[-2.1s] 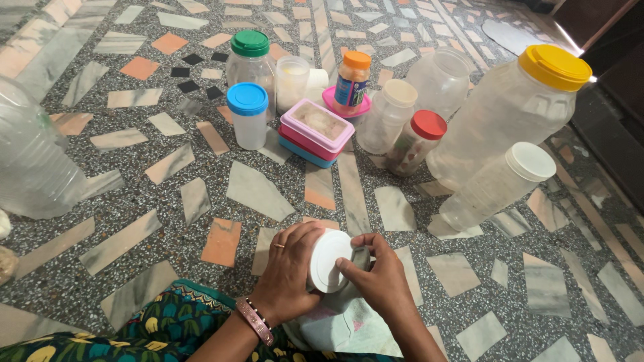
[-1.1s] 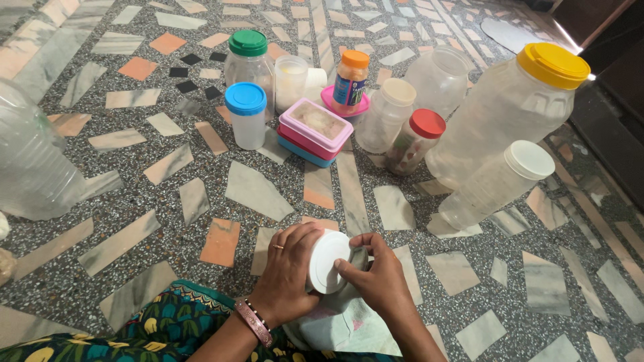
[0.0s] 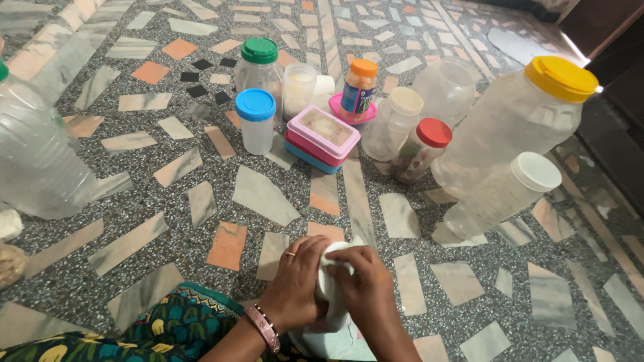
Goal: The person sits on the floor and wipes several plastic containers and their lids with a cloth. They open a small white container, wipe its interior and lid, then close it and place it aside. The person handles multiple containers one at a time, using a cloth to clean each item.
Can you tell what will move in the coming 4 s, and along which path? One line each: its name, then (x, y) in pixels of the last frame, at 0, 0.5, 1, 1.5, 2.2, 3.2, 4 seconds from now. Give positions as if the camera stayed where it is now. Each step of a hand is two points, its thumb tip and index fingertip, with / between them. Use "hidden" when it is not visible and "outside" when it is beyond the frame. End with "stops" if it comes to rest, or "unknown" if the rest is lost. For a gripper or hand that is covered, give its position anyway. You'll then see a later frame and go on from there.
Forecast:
small white lidded jar: (330, 269) (323, 259) (324, 260) (328, 259) (324, 262) (299, 243) (331, 244)
pale green cloth: (334, 324) (319, 319) (328, 311) (328, 308) (336, 305) (355, 298) (322, 306)
left hand: (330, 291)/(328, 238) (320, 281)/(314, 230) (328, 287)/(317, 226) (325, 282)/(324, 232) (333, 261)/(310, 218) (286, 230)/(286, 234) (326, 256)/(302, 217)
right hand: (332, 268)/(332, 255) (325, 284)/(326, 274) (349, 261)/(352, 256) (333, 264)/(336, 257) (365, 244)/(350, 233) (295, 289)/(303, 251) (361, 254)/(328, 242)

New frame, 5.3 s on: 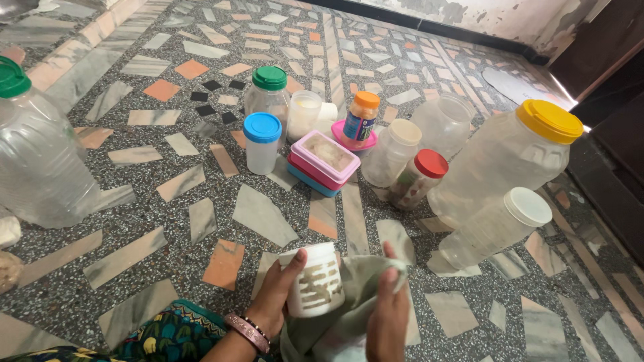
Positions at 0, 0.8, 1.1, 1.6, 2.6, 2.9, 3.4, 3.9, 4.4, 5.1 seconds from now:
small white lidded jar: (313, 280) (316, 286) (313, 288) (307, 273) (321, 280) (319, 275) (301, 255) (168, 194) (122, 205) (138, 167)
pale green cloth: (347, 312) (328, 328) (322, 331) (301, 315) (327, 339) (325, 335) (328, 315) (373, 278) (355, 304) (355, 295)
left hand: (301, 252)/(317, 259) (301, 260)/(318, 254) (306, 260)/(318, 258) (299, 255)/(309, 255) (324, 280)/(310, 244) (328, 286)/(306, 240) (323, 270)/(286, 223) (202, 200)/(159, 164) (149, 213)/(110, 170) (153, 174)/(107, 149)
right hand: (392, 268)/(385, 249) (356, 273)/(336, 263) (350, 276)/(338, 263) (309, 295)/(322, 260) (356, 278)/(325, 273) (355, 278)/(325, 285) (360, 270)/(359, 268) (405, 211)/(412, 207) (374, 258)/(380, 243) (346, 245)/(349, 231)

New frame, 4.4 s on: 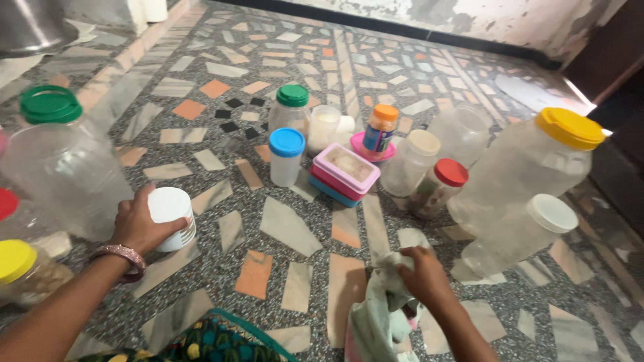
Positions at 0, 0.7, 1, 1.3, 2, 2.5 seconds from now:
small white lidded jar: (171, 218) (176, 183) (118, 202) stops
pale green cloth: (382, 312) (384, 303) (369, 320) stops
left hand: (186, 226)/(151, 186) (185, 188)/(144, 166) (180, 162)/(151, 135) (227, 138)/(226, 103) (298, 130)/(327, 83) (432, 56)/(411, 41)
right hand: (399, 266)/(404, 251) (373, 253)/(374, 239) (386, 261)/(386, 241) (428, 319)/(422, 267) (454, 323)/(437, 248) outside

